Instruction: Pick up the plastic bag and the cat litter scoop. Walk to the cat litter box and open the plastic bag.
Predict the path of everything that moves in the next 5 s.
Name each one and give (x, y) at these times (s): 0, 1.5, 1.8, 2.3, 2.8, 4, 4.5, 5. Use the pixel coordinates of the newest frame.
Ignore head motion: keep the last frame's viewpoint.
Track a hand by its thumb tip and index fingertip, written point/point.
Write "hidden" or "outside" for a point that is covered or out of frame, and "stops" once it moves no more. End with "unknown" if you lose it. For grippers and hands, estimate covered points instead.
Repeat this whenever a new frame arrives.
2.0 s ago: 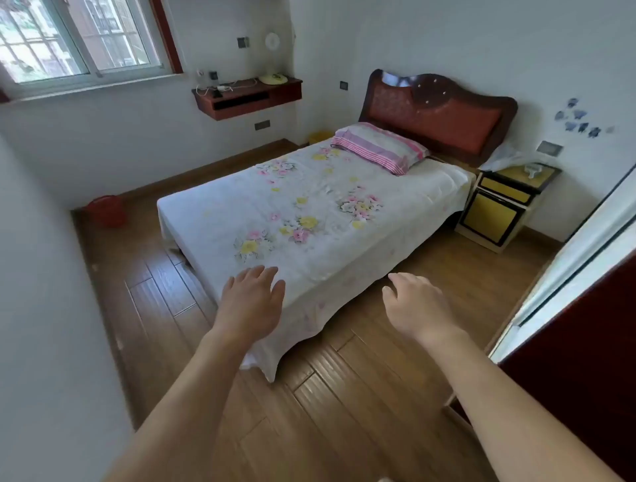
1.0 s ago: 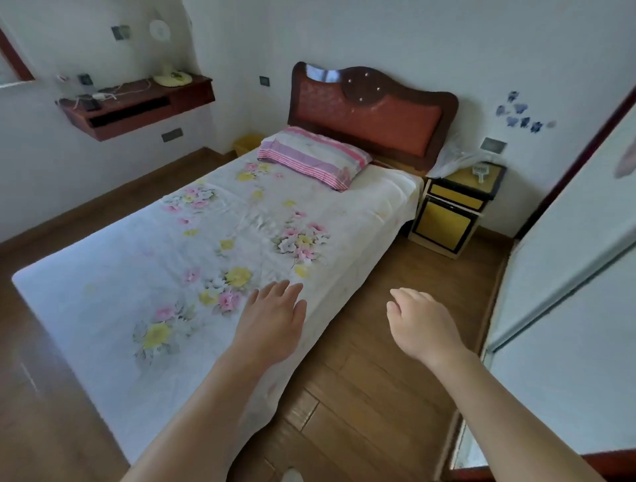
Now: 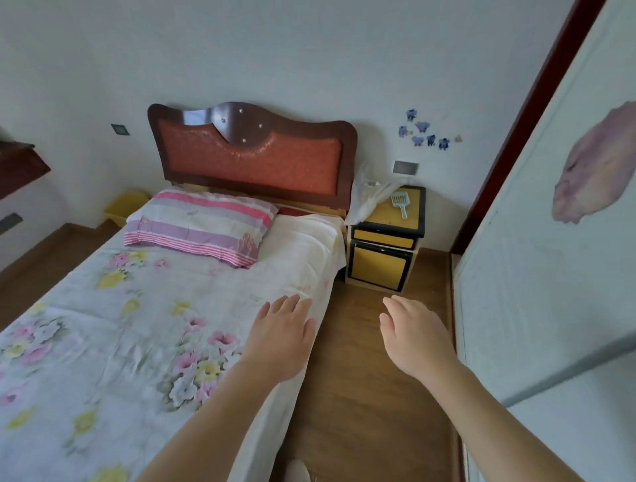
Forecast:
translucent plastic bag with yellow smiley face: (366, 197) (366, 197) (366, 197) (369, 196) (369, 196) (363, 155) (310, 165) (209, 212)
pale blue slotted litter scoop: (400, 203) (400, 203) (400, 203) (400, 203) (403, 203) (401, 149) (339, 144) (235, 175)
left hand: (313, 313)/(312, 296) (370, 161)/(367, 164) (368, 177)/(365, 177) (376, 202)/(367, 196) (370, 200)/(368, 197) (364, 156)/(360, 154) (304, 164)/(298, 159) (203, 223)/(195, 216)
right hand: (382, 311)/(382, 294) (406, 171)/(407, 176) (400, 185)/(401, 191) (398, 206)/(404, 209) (404, 208)/(406, 212) (404, 162)/(407, 163) (348, 158)/(353, 160) (255, 190)/(263, 193)

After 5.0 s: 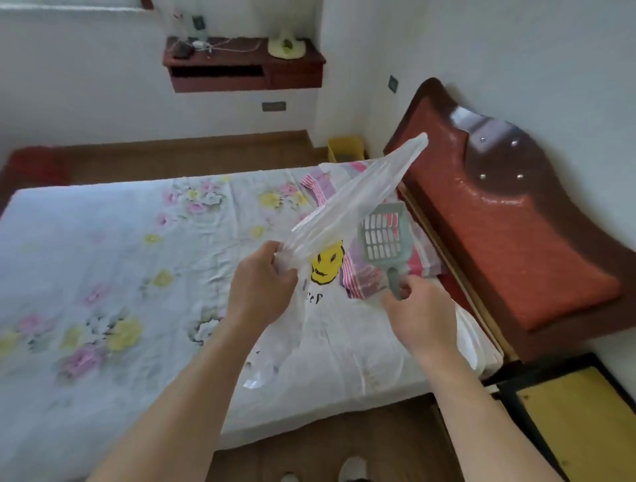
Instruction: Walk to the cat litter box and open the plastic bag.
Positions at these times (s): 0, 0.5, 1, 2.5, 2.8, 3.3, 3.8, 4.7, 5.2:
translucent plastic bag with yellow smiley face: (313, 258) (88, 293) outside hidden outside outside outside outside outside
pale blue slotted litter scoop: (388, 244) (178, 222) outside outside outside outside outside outside outside
left hand: (287, 269)/(288, 254) (64, 318)/(57, 305) outside unknown
right hand: (386, 287)/(391, 300) (200, 263)/(210, 270) outside outside outside outside outside outside outside

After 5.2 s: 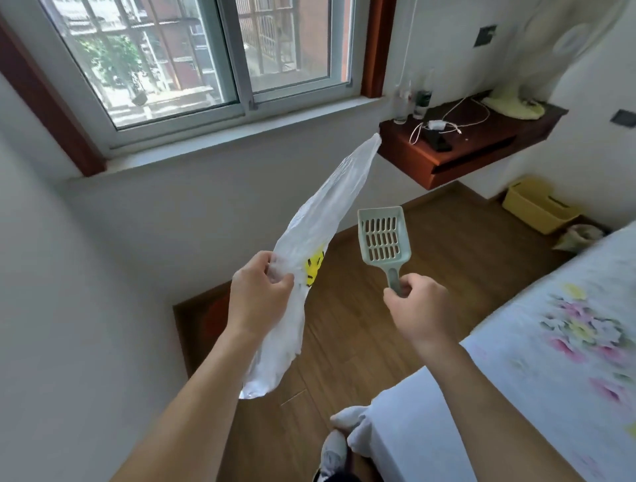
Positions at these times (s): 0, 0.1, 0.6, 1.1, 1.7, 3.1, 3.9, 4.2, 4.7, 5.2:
translucent plastic bag with yellow smiley face: (300, 266) (309, 242) (354, 163) (449, 146) (534, 115) (626, 100) (570, 174) (547, 183) (541, 193) (542, 195)
pale blue slotted litter scoop: (385, 244) (389, 222) (416, 158) (510, 151) (596, 119) outside (593, 182) (568, 193) (554, 205) (552, 211)
left hand: (288, 274)/(286, 267) (301, 246)/(298, 239) (347, 168)/(345, 163) (439, 149)/(438, 145) (520, 119)/(523, 113) (614, 97)/(619, 92) (562, 173)/(567, 170) (540, 181)/(542, 179) (540, 192)/(543, 190) (541, 195)/(543, 192)
right hand: (387, 286)/(394, 294) (389, 262)/(395, 268) (410, 195)/(415, 200) (495, 194)/(500, 193) (579, 156)/(585, 156) outside (586, 190)/(588, 192) (561, 203)/(562, 205) (548, 214)/(549, 216) (549, 215)/(551, 217)

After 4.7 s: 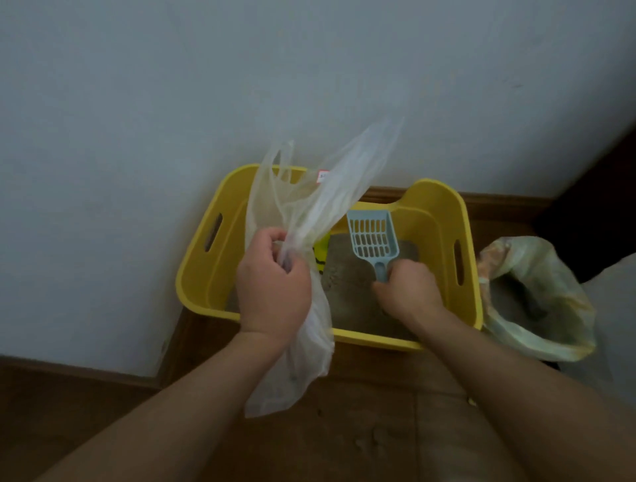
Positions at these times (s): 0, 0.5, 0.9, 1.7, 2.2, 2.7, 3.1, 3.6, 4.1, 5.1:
translucent plastic bag with yellow smiley face: (303, 258) (313, 255) (329, 262) (393, 344) (396, 353) (385, 337) (384, 385) (363, 392) (416, 388) (434, 404)
pale blue slotted litter scoop: (375, 242) (381, 261) (384, 269) stops
left hand: (296, 252)/(299, 241) (309, 251)/(310, 245) (327, 255)/(327, 242) (393, 282)/(383, 244) (384, 281)/(382, 279) (385, 273)/(365, 280) (384, 352)/(374, 369) (377, 344)/(357, 362) (411, 376)/(399, 322) (359, 339)/(362, 306)
right hand: (379, 281)/(384, 279) (381, 271)/(388, 272) (388, 250)/(402, 235) (425, 283)/(438, 284) (463, 330)/(464, 319) (617, 242)/(599, 226) (401, 248)/(399, 243) (414, 323)/(411, 312) (416, 298)/(415, 287) (427, 328)/(405, 298)

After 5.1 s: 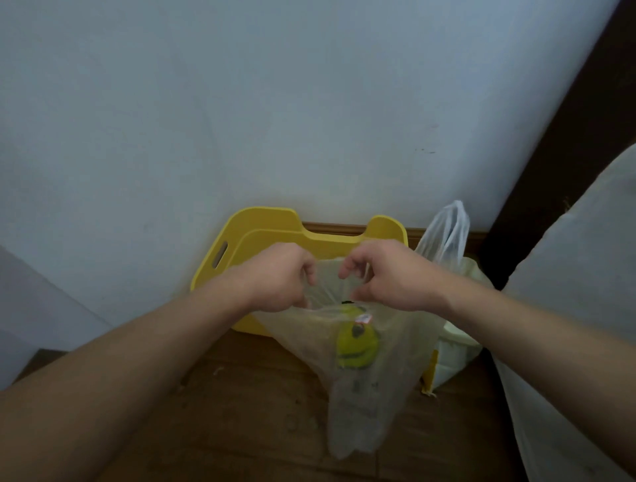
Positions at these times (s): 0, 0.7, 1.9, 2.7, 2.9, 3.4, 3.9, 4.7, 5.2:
translucent plastic bag with yellow smiley face: (358, 343) (330, 364) (322, 368) (313, 370) (314, 372) (312, 400) (315, 397) (318, 405) (317, 411)
left hand: (312, 305)/(314, 282) (267, 398)/(282, 295) (264, 377)/(262, 379) (281, 366)/(319, 333) (313, 390)/(323, 321) (287, 438)/(294, 335) (289, 421)/(296, 351) (304, 436)/(311, 346) (316, 399)/(309, 341)
right hand: (351, 291)/(338, 273) (398, 380)/(363, 291) (373, 359)/(361, 361) (350, 383)/(317, 378) (350, 401)/(313, 343) (372, 448)/(337, 345) (373, 438)/(342, 339) (368, 436)/(341, 347) (370, 441)/(330, 371)

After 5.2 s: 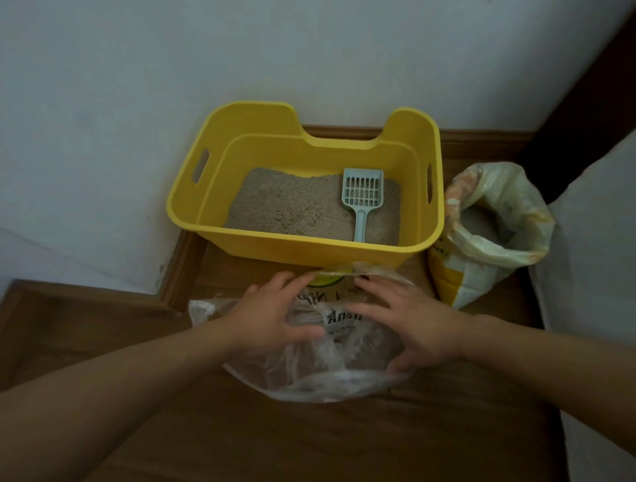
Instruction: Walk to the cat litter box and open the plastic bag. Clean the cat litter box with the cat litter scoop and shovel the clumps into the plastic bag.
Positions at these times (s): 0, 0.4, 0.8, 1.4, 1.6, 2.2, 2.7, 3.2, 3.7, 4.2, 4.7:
translucent plastic bag with yellow smiley face: (328, 340) (330, 334) (325, 322) (331, 332) (330, 333) (333, 339) (330, 334) (332, 332) (328, 331) (329, 330) (309, 323)
pale blue slotted litter scoop: (362, 197) (362, 197) (362, 197) (362, 197) (362, 197) (362, 197) (362, 197) (362, 197) (356, 187) (344, 202) (354, 225)
left hand: (326, 329)/(316, 266) (308, 333)/(308, 257) (260, 325)/(283, 258) (310, 346)/(325, 289) (306, 352)/(323, 281) (288, 309)/(303, 279) (255, 282)/(296, 260) (277, 273)/(289, 262) (271, 268)/(280, 257) (261, 261)/(274, 250) (242, 261)/(252, 251)
right hand: (386, 367)/(341, 299) (391, 380)/(371, 345) (386, 363)/(392, 329) (393, 385)/(373, 354) (392, 388)/(366, 352) (352, 302)/(344, 271) (342, 221)/(347, 217) (342, 226)/(347, 218) (350, 211)/(352, 210) (382, 200)/(381, 202) (374, 213)/(380, 212)

